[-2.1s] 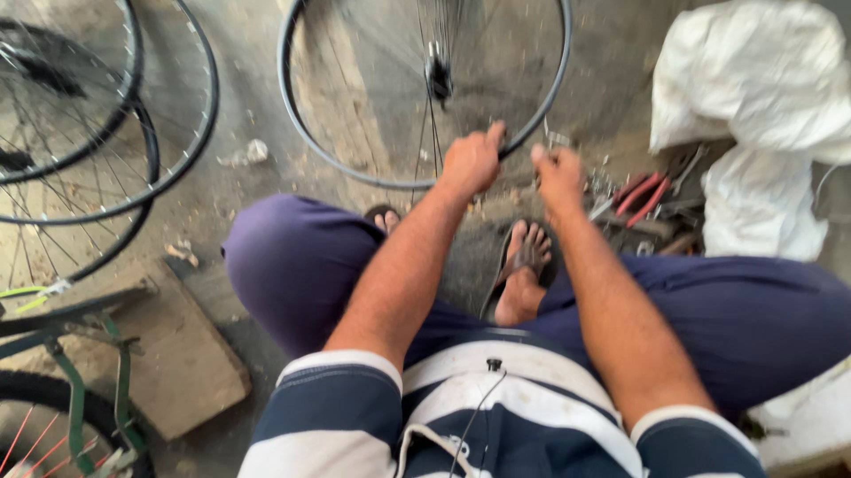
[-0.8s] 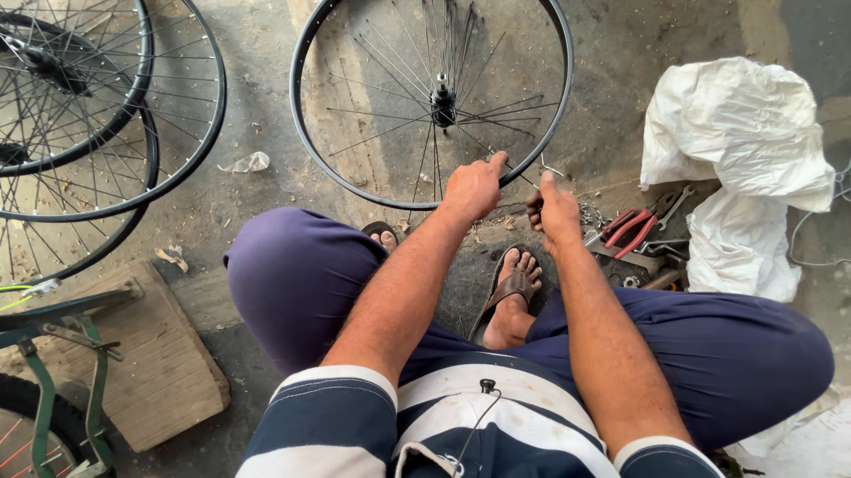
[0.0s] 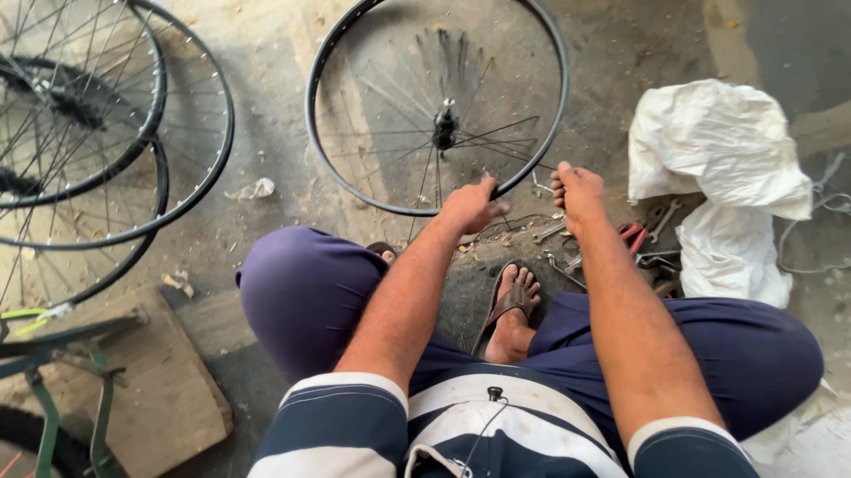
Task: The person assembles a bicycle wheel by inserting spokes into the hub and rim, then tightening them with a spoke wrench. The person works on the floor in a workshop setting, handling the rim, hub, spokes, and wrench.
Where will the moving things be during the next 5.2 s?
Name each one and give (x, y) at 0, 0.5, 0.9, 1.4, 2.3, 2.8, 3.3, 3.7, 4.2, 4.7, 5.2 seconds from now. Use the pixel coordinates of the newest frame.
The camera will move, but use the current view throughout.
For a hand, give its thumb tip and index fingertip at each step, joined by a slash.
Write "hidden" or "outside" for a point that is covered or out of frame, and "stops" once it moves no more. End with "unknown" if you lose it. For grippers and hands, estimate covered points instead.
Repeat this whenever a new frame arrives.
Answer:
partly laced black bicycle wheel: (437, 101) (445, 96) (444, 100) (444, 101) (446, 100) (444, 102) (444, 100) (444, 100) (451, 124) stops
left hand: (509, 209)/(490, 190) (530, 192)/(508, 180) (530, 193)/(507, 182) (528, 193)/(506, 184) (526, 191)/(503, 184) (524, 193)/(502, 183) (524, 192)/(502, 184) (518, 195)/(500, 183) (474, 180)/(469, 171) (410, 137)/(410, 138) (452, 162)/(449, 159)
right hand: (558, 158)/(553, 169) (555, 214)/(554, 212) (545, 205)/(543, 200) (542, 206)/(543, 199) (543, 192)/(534, 203) (541, 189)/(532, 210) (542, 191)/(532, 211) (543, 187)/(529, 211) (512, 200)/(516, 210) (516, 208)/(520, 217) (517, 206)/(521, 216)

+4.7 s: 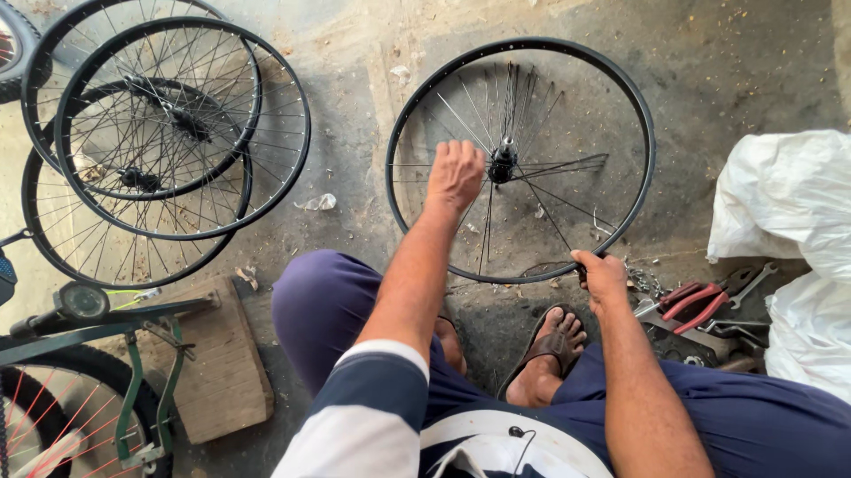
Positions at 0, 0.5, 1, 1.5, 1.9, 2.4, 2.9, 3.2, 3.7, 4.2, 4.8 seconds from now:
partly laced black bicycle wheel: (519, 161) (518, 161) (514, 177) (518, 175) (530, 177) (547, 178) (549, 180) (544, 176) (535, 175) (532, 180) (531, 173)
left hand: (471, 166)/(471, 166) (511, 195)/(510, 190) (490, 200)/(491, 194) (519, 245)/(507, 233) (573, 266)/(569, 275) (626, 266)/(618, 267) (632, 270)/(624, 273) (632, 264)/(622, 271) (618, 260)/(608, 271) (609, 263)/(599, 272) (606, 258)/(597, 270)
right hand: (575, 249)/(577, 258) (575, 247)/(579, 259) (564, 266)/(572, 273) (572, 261)/(580, 269) (637, 246)/(632, 250) (662, 289)/(660, 280) (648, 293)/(648, 285) (633, 286)/(635, 279) (619, 277)/(621, 271) (627, 273)/(614, 283) (625, 265)/(611, 284)

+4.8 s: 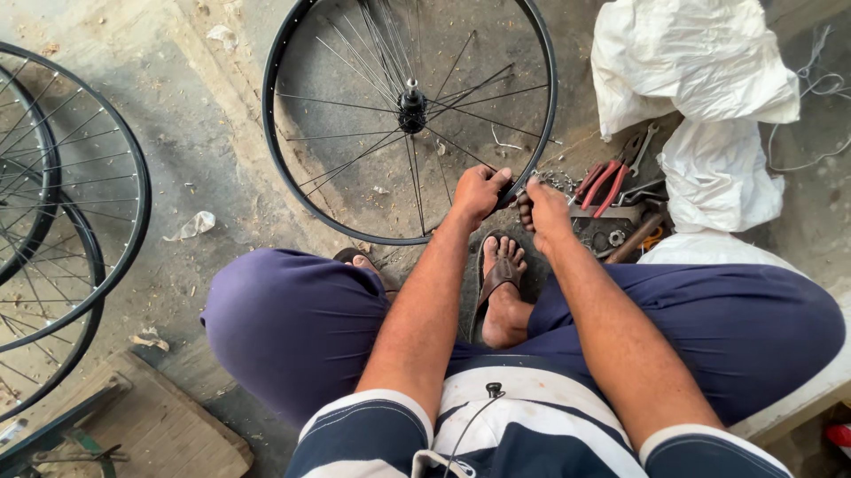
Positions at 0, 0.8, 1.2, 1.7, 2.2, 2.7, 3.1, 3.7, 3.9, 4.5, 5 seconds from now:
partly laced black bicycle wheel: (410, 106) (411, 104) (407, 105) (415, 101) (433, 99) (439, 101) (427, 94) (422, 94) stops
left hand: (510, 169)/(506, 183) (507, 163)/(503, 176) (496, 159)/(491, 171) (498, 198)/(490, 200) (537, 183)/(528, 183) (543, 179)/(539, 186) (532, 166)/(526, 181) (522, 164)/(519, 179) (521, 165)/(517, 181) (516, 163)/(511, 179) (510, 162)/(507, 177)
right hand: (530, 171)/(523, 194) (526, 172)/(523, 191) (513, 181)/(509, 177) (529, 170)/(526, 166) (563, 156)/(554, 154) (569, 177)/(565, 165) (547, 177)/(540, 179) (530, 183)/(532, 175) (529, 185)/(530, 179) (534, 169)/(520, 189) (525, 169)/(515, 185)

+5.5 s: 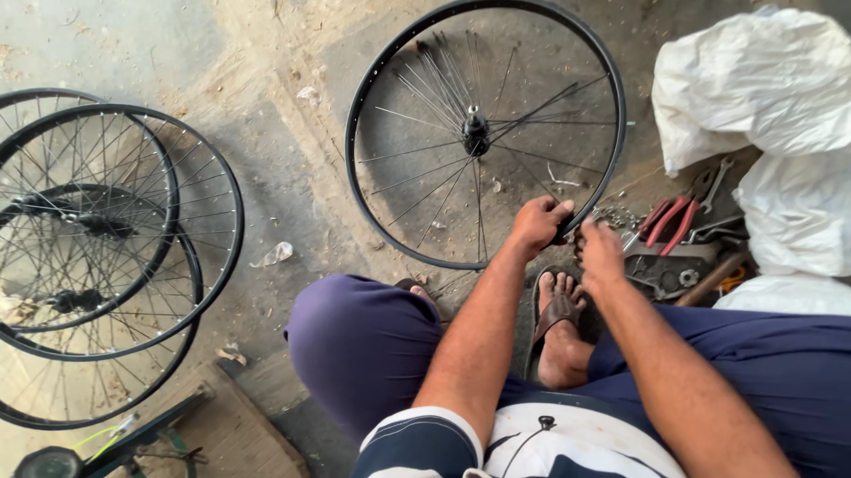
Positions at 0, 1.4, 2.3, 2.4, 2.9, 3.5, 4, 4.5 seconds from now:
partly laced black bicycle wheel: (484, 134) (484, 133) (473, 140) (463, 141) (396, 201) (409, 195) (418, 180) (434, 169)
left hand: (573, 201)/(568, 217) (562, 184)/(555, 200) (435, 127)/(431, 128) (423, 133)/(418, 134) (341, 184)/(332, 184) (438, 232)/(436, 241) (526, 204)/(531, 206) (557, 183)/(562, 183)
right hand: (587, 209)/(582, 225) (576, 211)/(574, 211) (546, 225)/(553, 232) (538, 226)/(544, 233) (500, 221)/(505, 219) (507, 192)/(517, 195) (556, 182)/(553, 171) (608, 190)/(610, 190)

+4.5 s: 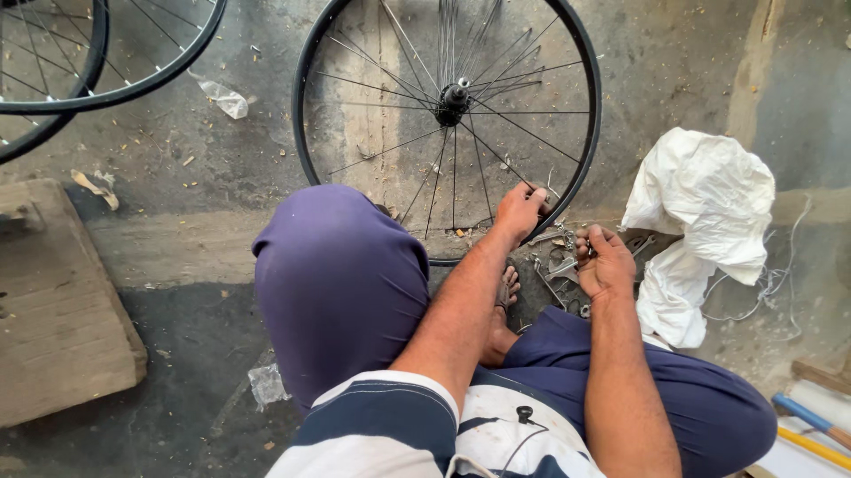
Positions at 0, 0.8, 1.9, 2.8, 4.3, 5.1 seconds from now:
partly laced black bicycle wheel: (447, 110) (442, 105) (431, 106) (429, 109) (431, 104) (448, 109)
left hand: (549, 189)/(549, 191) (545, 178)/(545, 187) (529, 183)/(525, 193) (524, 185)/(522, 195) (526, 181)/(524, 193) (510, 166)/(487, 158)
right hand: (593, 216)/(591, 217) (570, 216)/(570, 210) (549, 197)/(549, 193) (551, 191)/(538, 203) (562, 180)/(538, 201) (552, 183)/(544, 180)

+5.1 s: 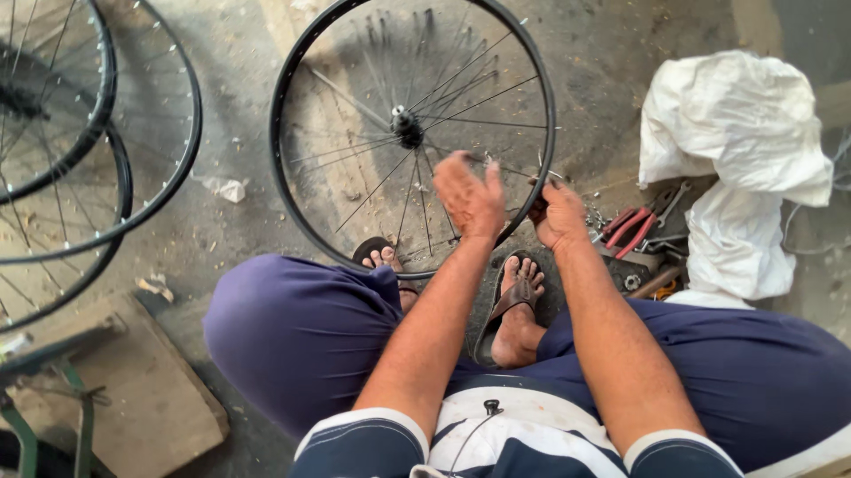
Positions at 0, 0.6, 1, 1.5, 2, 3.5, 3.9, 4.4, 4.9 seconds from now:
partly laced black bicycle wheel: (412, 130) (425, 123) (430, 123) (435, 123) (425, 127) (415, 125) stops
left hand: (489, 162)/(465, 161) (534, 190)/(525, 187) (545, 191)/(539, 193) (552, 192)/(548, 192) (547, 181)/(548, 189) (527, 178)/(525, 192) (522, 179)/(519, 194) stops
right hand: (537, 165)/(528, 164) (568, 138)/(549, 155) (572, 143)/(558, 157) (579, 139)/(563, 154) (577, 171)/(573, 160) (544, 184)/(533, 202) (544, 179)/(530, 201) stops

